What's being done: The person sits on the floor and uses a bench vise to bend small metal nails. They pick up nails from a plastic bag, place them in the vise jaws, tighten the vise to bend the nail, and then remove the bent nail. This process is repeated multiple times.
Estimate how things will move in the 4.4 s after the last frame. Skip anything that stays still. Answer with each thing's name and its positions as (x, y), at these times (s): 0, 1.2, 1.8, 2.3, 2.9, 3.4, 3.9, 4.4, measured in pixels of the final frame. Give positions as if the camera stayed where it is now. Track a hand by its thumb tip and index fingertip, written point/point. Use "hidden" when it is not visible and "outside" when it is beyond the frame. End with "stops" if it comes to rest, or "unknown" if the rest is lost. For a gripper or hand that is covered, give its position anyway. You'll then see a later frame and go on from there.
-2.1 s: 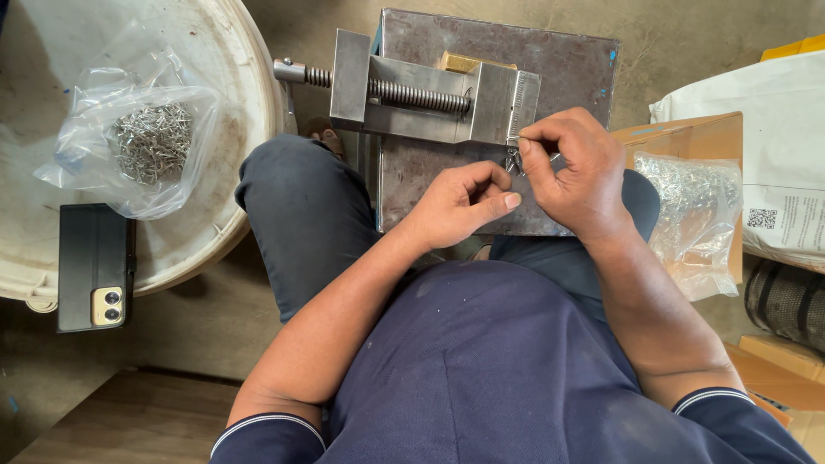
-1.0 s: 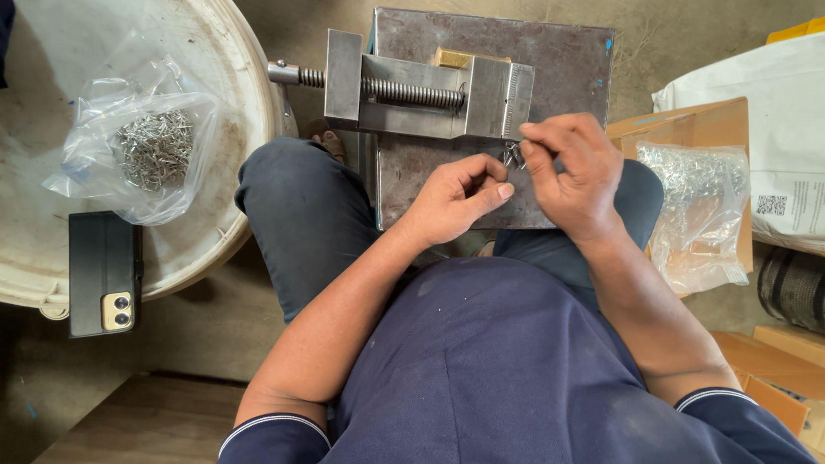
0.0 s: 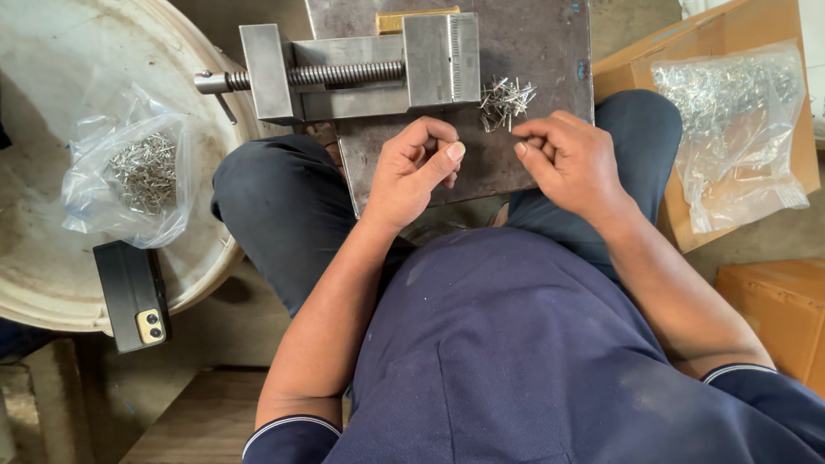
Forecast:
small metal nail: (514, 138) (495, 146) (484, 147) (480, 106) (469, 105) hidden hidden hidden
left hand: (457, 151)/(455, 148) (491, 150)/(493, 140) (481, 152)/(480, 152) (478, 157)/(476, 123) (481, 163)/(479, 118) (447, 139)/(444, 144) (471, 153)/(469, 134) (473, 156)/(470, 165)
right hand: (515, 148)/(516, 134) (509, 136)/(503, 149) (493, 152)/(488, 146) (493, 104)/(498, 99) (482, 104)/(482, 94) (483, 162)/(483, 152) (482, 160)/(481, 160) (485, 151)/(485, 142)

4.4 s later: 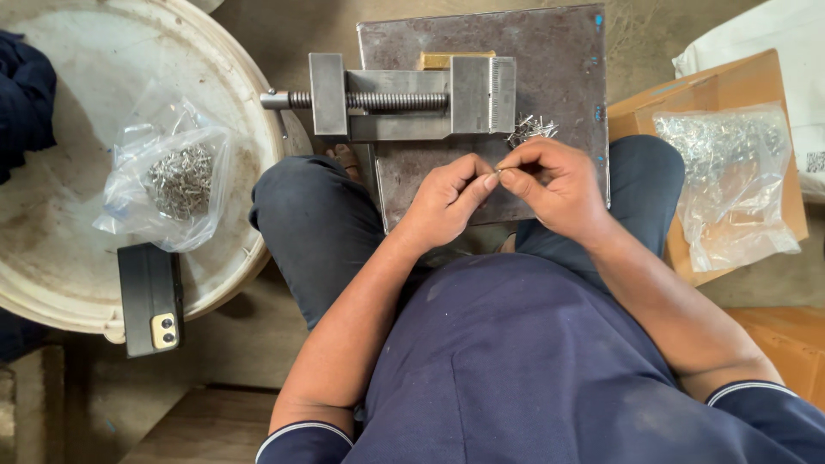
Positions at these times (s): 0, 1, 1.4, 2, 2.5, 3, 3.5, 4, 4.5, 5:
steel vise screw handle: (275, 99) (275, 99) (275, 99) (275, 99) (275, 99) (275, 99) (284, 94) (297, 96) (293, 89) (280, 100)
small metal nail: (498, 170) (490, 133) (497, 127) hidden hidden hidden hidden hidden hidden hidden
left hand: (493, 178)/(489, 186) (495, 180)/(491, 146) (496, 185)/(493, 143) (501, 189)/(496, 141) (500, 161)/(499, 137) (321, 129)/(318, 122) (271, 67)/(284, 79) (282, 56)/(254, 25) (303, 108)/(270, 79) (277, 55)/(252, 37)
right hand: (505, 173)/(505, 166) (497, 131)/(502, 126) (510, 131)/(510, 120) (536, 175)/(539, 164) (541, 179)/(546, 169) (548, 180)/(550, 172) (545, 180)/(547, 172) (543, 180)/(545, 172) (542, 178)/(545, 170) (528, 178)/(533, 157)

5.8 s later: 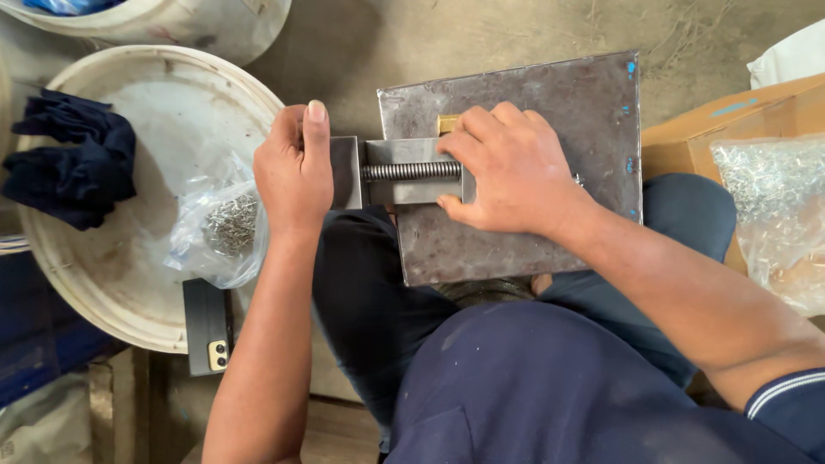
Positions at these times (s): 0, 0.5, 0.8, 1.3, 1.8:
brass bar: (450, 124) (476, 98) (495, 79) (533, 42) (548, 115)
steel vise screw handle: (307, 173) (305, 164) (296, 187) stops
left hand: (317, 106)/(319, 118) (280, 120)/(282, 113) (411, 287)/(373, 269) (445, 289)/(414, 265) (500, 226)/(477, 132)
right hand: (444, 203)/(447, 154) (430, 211)/(428, 138) (413, 155)/(416, 128) (479, 46)/(489, 24) (594, 51)/(575, 108)

